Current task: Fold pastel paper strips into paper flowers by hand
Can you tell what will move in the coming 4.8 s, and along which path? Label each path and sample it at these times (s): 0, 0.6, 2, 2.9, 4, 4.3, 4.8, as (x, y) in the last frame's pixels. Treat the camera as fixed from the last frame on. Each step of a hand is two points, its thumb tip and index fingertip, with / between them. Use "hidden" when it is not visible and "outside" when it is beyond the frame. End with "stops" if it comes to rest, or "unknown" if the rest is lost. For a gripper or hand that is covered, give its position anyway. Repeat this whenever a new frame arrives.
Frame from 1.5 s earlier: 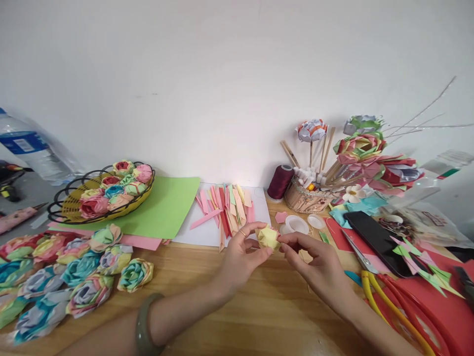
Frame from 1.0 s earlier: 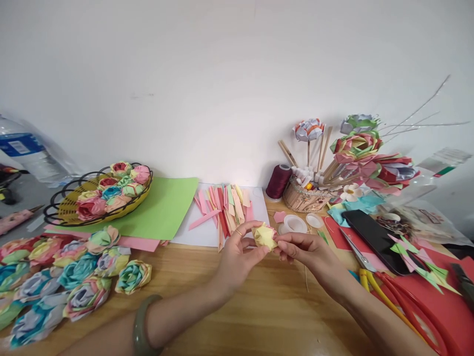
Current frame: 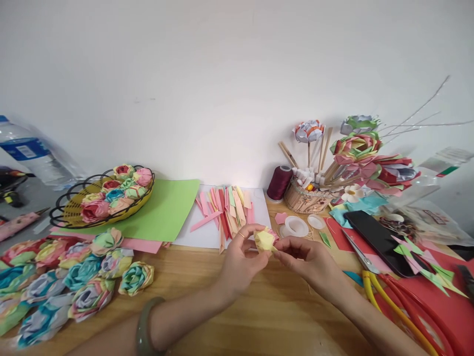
thin wooden stick: (309, 285) (309, 285) (319, 289) hidden hidden hidden (314, 289)

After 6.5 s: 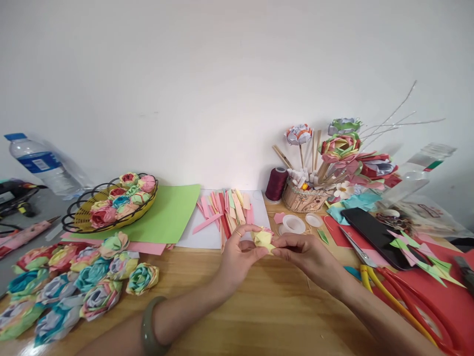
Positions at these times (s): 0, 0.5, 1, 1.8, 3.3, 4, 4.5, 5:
thin wooden stick: (308, 281) (308, 282) (299, 265) (285, 241) (297, 251) (298, 265) (300, 276) (298, 268)
left hand: (271, 248)/(260, 232) (273, 253)/(264, 235) (268, 249)/(256, 232) (266, 243)/(254, 224) (270, 249)/(261, 219) (268, 245)/(259, 219) (268, 246)/(260, 222) (267, 245)/(260, 223)
right hand: (271, 248)/(273, 255) (269, 256)/(280, 259) (276, 247)/(269, 247) (280, 241)/(275, 235) (280, 246)/(275, 233) (272, 243)/(274, 243) (281, 244)/(276, 245) (279, 239)/(271, 243)

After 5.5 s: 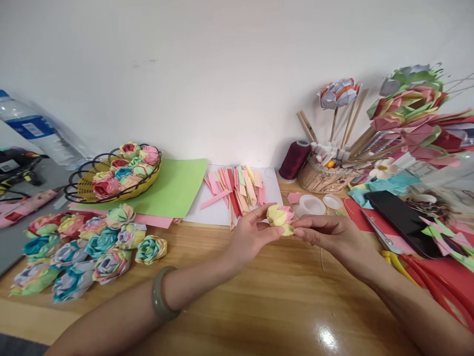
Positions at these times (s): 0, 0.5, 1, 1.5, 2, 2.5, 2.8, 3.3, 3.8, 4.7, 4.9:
yellow and pink paper flower: (281, 218) (280, 218) (283, 222) (282, 221) (282, 221) (284, 224) (286, 227) (283, 224) (285, 225) (282, 218) (281, 219)
thin wooden stick: (321, 257) (321, 260) (322, 262) (321, 261) (322, 264) stops
left hand: (286, 229)/(280, 206) (287, 229)/(281, 206) (289, 236)/(285, 210) (288, 236)/(281, 206) (288, 236)/(281, 205) (293, 245)/(286, 213) (292, 248)/(288, 214) (289, 243)/(281, 210) (289, 244)/(282, 211) (288, 232)/(281, 208) (287, 233)/(279, 209)
right hand: (292, 231)/(285, 231) (295, 230)/(291, 237) (291, 238)/(294, 243) (291, 236)/(292, 242) (291, 235)/(291, 242) (291, 237)/(293, 245) (292, 240)/(295, 248) (291, 238)/(291, 248) (290, 240)/(295, 248) (290, 232)/(293, 238) (291, 234)/(291, 238)

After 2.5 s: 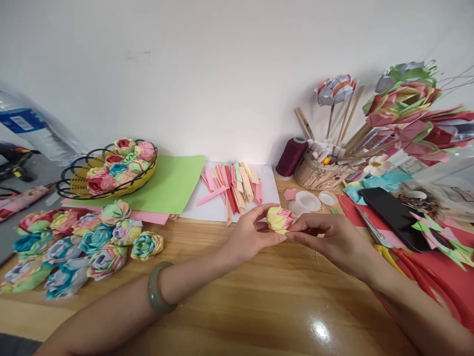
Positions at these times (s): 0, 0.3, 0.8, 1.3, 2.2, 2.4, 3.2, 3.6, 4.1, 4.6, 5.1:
yellow and pink paper flower: (280, 220) (282, 222) (279, 220) (281, 220) (278, 213) (277, 214) (271, 215) (269, 211) (274, 214) (278, 214) (278, 215)
thin wooden stick: (316, 257) (317, 258) (316, 258) (316, 259) (316, 260) (316, 260) (303, 236) (296, 224) (303, 227) (314, 238) hidden
left hand: (289, 239)/(283, 208) (287, 242)/(284, 209) (284, 237)/(278, 206) (285, 238)/(279, 206) (284, 227)/(277, 204) (283, 228)/(276, 205) (282, 228)/(268, 208) (276, 221)/(262, 201) (279, 231)/(269, 201) (286, 232)/(274, 198) (286, 232)/(276, 199)
right hand: (287, 232)/(289, 239) (288, 234)/(290, 242) (287, 233)/(287, 242) (286, 235)/(291, 242) (286, 227)/(289, 233) (286, 229)/(287, 233) (291, 228)/(284, 222) (297, 226)/(291, 217) (294, 233)/(289, 233) (293, 230)/(288, 220) (288, 228)/(290, 228)

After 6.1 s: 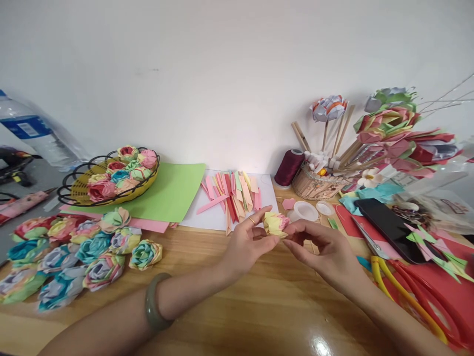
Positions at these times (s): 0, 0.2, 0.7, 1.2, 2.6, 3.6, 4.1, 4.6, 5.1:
left hand: (281, 238)/(273, 207) (286, 245)/(275, 209) (284, 240)/(277, 215) (286, 239)/(280, 216) (280, 235)/(269, 208) (277, 239)/(270, 210) (280, 237)/(268, 210) (282, 240)/(272, 213) (282, 240)/(273, 216)
right hand: (286, 237)/(286, 241) (286, 235)/(285, 242) (284, 237)/(283, 240) (285, 232)/(284, 243) (284, 232)/(281, 237) (281, 238)/(279, 240) (286, 234)/(282, 243) (287, 238)/(287, 245) (283, 243)/(291, 249)

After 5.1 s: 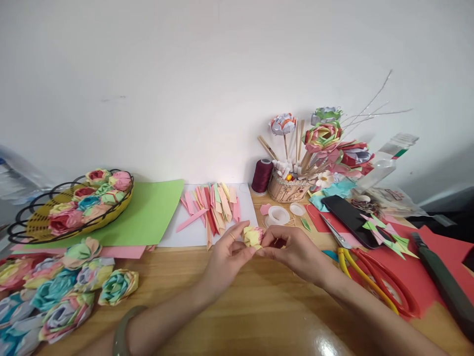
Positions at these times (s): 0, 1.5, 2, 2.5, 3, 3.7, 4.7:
yellow and pink paper flower: (254, 236) (248, 228) (250, 228) (252, 230) (248, 229) stops
thin wooden stick: hidden (271, 241) (274, 236) (268, 239) (273, 243) (280, 252) (283, 268)
left hand: (256, 246)/(249, 223) (250, 237)/(244, 214) (249, 236)/(248, 219) (252, 240)/(251, 216) (254, 245)/(245, 215) (255, 246)/(245, 215) (253, 242)/(242, 216)
right hand: (257, 249)/(264, 254) (264, 240)/(260, 238) (265, 242)/(260, 239) (267, 246)/(260, 243) (265, 247)/(260, 243) (259, 243)/(258, 242) (255, 241)/(256, 244)

